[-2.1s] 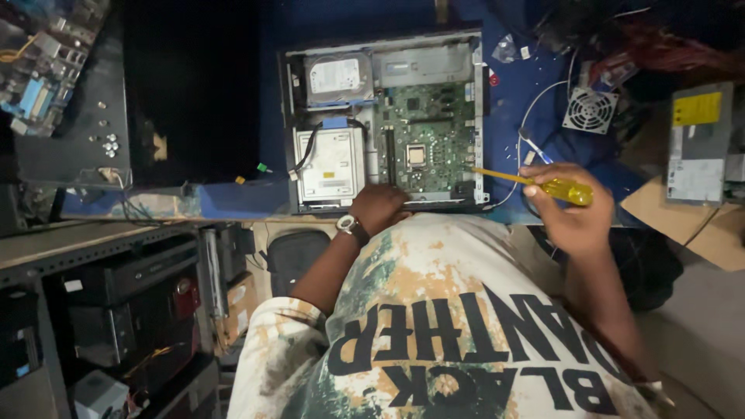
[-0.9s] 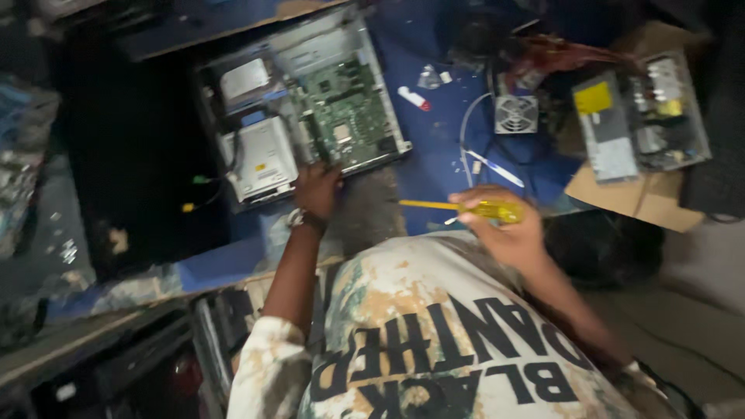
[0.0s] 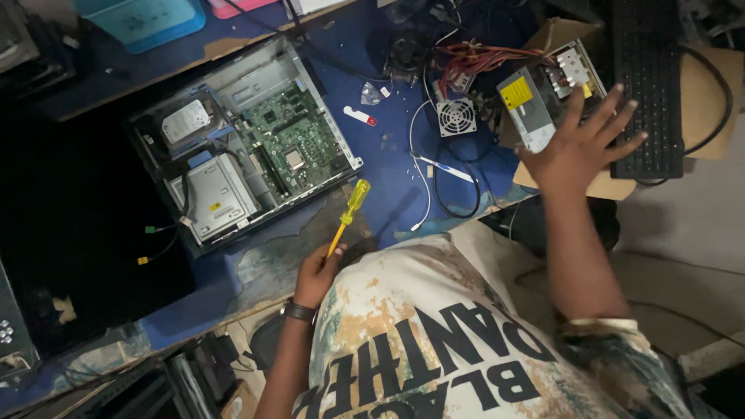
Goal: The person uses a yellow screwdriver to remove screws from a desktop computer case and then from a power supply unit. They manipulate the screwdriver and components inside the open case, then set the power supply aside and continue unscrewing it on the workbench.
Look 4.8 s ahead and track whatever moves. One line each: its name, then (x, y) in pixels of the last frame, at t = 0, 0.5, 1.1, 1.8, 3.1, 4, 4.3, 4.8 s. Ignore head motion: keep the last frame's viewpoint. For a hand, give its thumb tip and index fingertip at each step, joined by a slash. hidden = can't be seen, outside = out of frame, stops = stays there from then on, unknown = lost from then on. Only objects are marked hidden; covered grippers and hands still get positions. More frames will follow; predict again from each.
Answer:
yellow screwdriver: (346, 221) (344, 220) (339, 219) (332, 210) (306, 272) (312, 235) (310, 242) (289, 269)
grey power supply unit with yellow label: (552, 98) (572, 86) (571, 93) (602, 132) (365, 285) (351, 244) (348, 245) (337, 256)
left hand: (339, 252)/(343, 248) (339, 252)/(343, 247) (339, 250)/(342, 245) (334, 245)/(333, 234) (362, 316)/(330, 277) (339, 273)/(318, 251) (323, 276)/(311, 271) (314, 297)/(299, 303)
right hand: (516, 150)/(586, 91) (558, 127)/(616, 82) (564, 127)/(591, 97) (592, 172)/(622, 134) (412, 275)/(378, 241) (377, 251)/(356, 221) (374, 253)/(354, 225) (374, 258)/(354, 229)

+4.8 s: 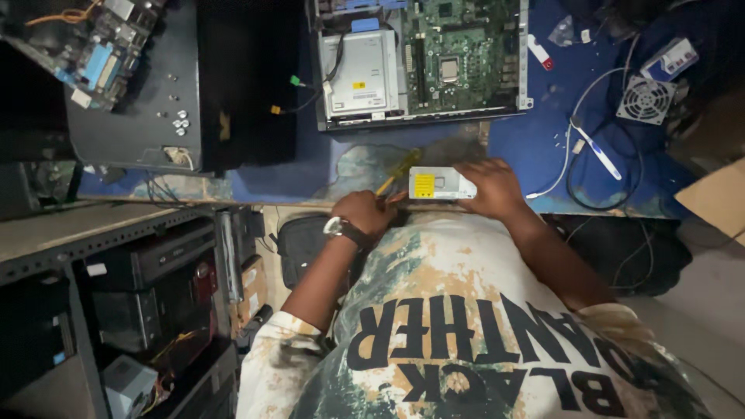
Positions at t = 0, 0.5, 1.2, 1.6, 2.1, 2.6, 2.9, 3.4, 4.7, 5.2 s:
yellow screwdriver: (396, 176) (382, 169) (383, 154) stops
left hand: (394, 211)/(373, 209) (369, 194)/(368, 175) (398, 183)/(404, 156) (402, 196)/(403, 153) (400, 203)/(408, 161) (408, 197)/(408, 148) (410, 194)/(411, 152) (408, 190)/(411, 155) (431, 194)/(437, 161) (438, 198)/(436, 165)
right hand: (461, 201)/(456, 164) (454, 201)/(461, 157) (460, 198)/(484, 167) (465, 205)/(489, 173) (466, 208)/(479, 178) (469, 200)/(489, 170) (470, 200)/(495, 161) (470, 198)/(486, 161) (529, 169)/(545, 152) (549, 156)/(551, 152)

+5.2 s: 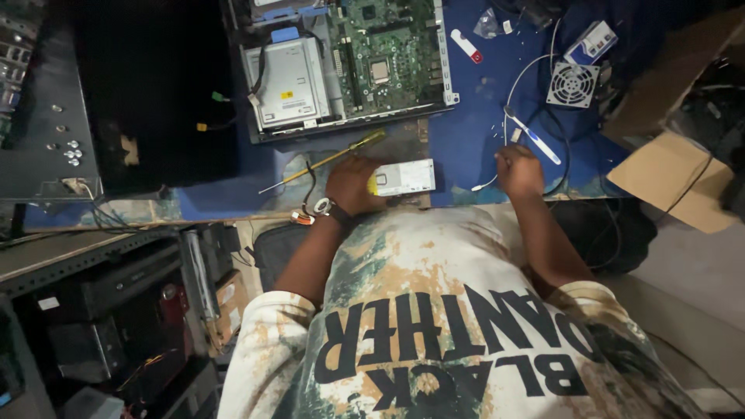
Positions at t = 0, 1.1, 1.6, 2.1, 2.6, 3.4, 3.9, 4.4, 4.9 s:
left hand: (390, 200)/(384, 168) (388, 197)/(384, 167) (389, 198)/(385, 166) (390, 197)/(385, 166) (390, 198)/(386, 166) (423, 194)/(417, 159) (423, 194)/(417, 159) (425, 192)/(418, 160) (427, 199)/(419, 170)
right hand: (493, 149)/(495, 144) (433, 164)/(432, 156) (427, 159)/(426, 150) (428, 155)/(425, 148) (426, 193)/(420, 151) (429, 172)/(424, 147) (430, 158)/(425, 148) (438, 159)/(431, 149) (388, 148)/(383, 141)

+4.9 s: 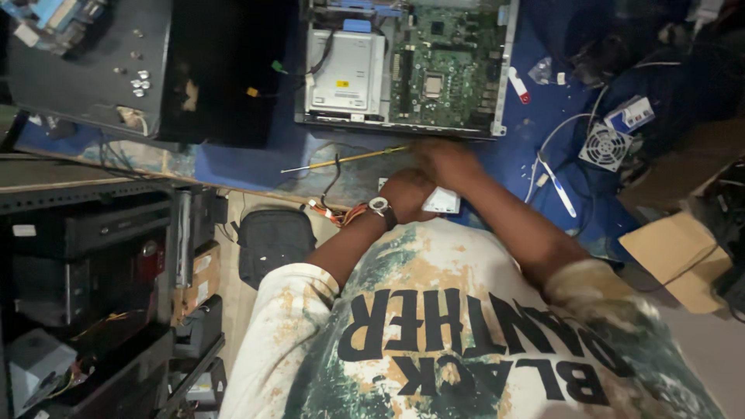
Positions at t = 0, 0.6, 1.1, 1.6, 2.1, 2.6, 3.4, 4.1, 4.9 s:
yellow screwdriver: (359, 156) (364, 162) (370, 152) (559, 232) (559, 258) (524, 233) (515, 224) stops
right hand: (417, 157)/(413, 149) (411, 159)/(414, 157) (406, 156)/(411, 133) (598, 261)/(645, 259) (594, 293)/(631, 291) (556, 255)/(577, 255) (546, 246)/(568, 245) (547, 246)/(568, 244) (553, 244)/(577, 244)

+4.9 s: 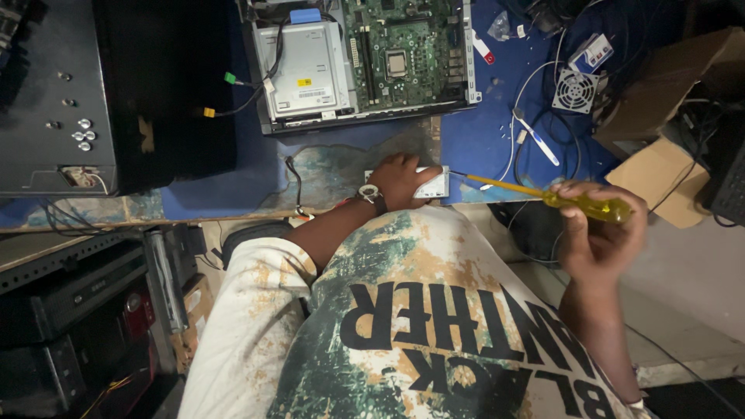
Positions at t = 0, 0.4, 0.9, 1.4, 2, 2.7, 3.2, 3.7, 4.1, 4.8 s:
yellow screwdriver: (544, 194) (542, 193) (530, 200) (518, 214) (527, 204) (529, 205) (528, 203) (530, 193) (534, 189) (534, 186)
right hand: (570, 204)/(594, 199) (566, 203)/(590, 197) (543, 218)/(580, 208) (537, 242)/(535, 220) (552, 222)/(558, 211) (548, 225)/(570, 230) (552, 214)/(571, 231) (543, 211)/(574, 203) (550, 199)/(600, 222) (546, 194)/(570, 184)

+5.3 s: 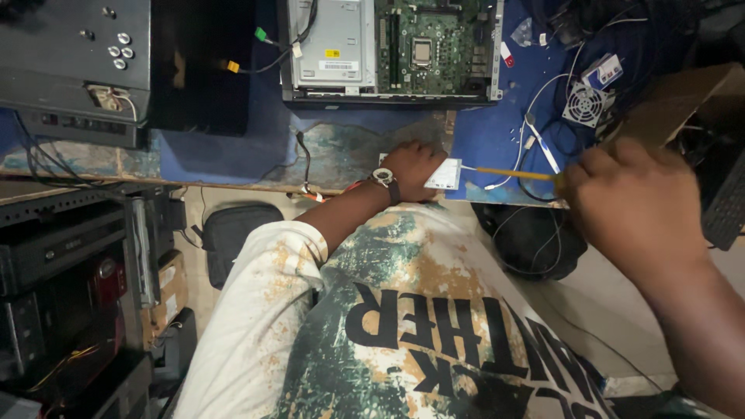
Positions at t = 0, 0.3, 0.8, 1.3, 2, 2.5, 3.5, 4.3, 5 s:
yellow screwdriver: (553, 178) (549, 189) (552, 189) (578, 178) (479, 166) (492, 146) stops
grey power supply unit with yellow label: (424, 172) (424, 172) (423, 171) (424, 172) (419, 173) (424, 172) (409, 168) (401, 170) (413, 169)
left hand: (435, 192)/(441, 158) (434, 192)/(443, 158) (436, 192)/(442, 157) (438, 194)/(443, 156) (436, 194)/(441, 162) (444, 191)/(444, 144) (373, 184)/(373, 151) (367, 185)/(364, 152) (381, 189)/(374, 151)
right hand: (576, 187)/(586, 185) (572, 207)/(584, 198) (569, 210)/(593, 214) (589, 191)/(600, 198) (463, 177)/(473, 181) (435, 195)/(437, 154) (443, 164)/(453, 133) (513, 133)/(514, 124) (489, 155)/(490, 151)

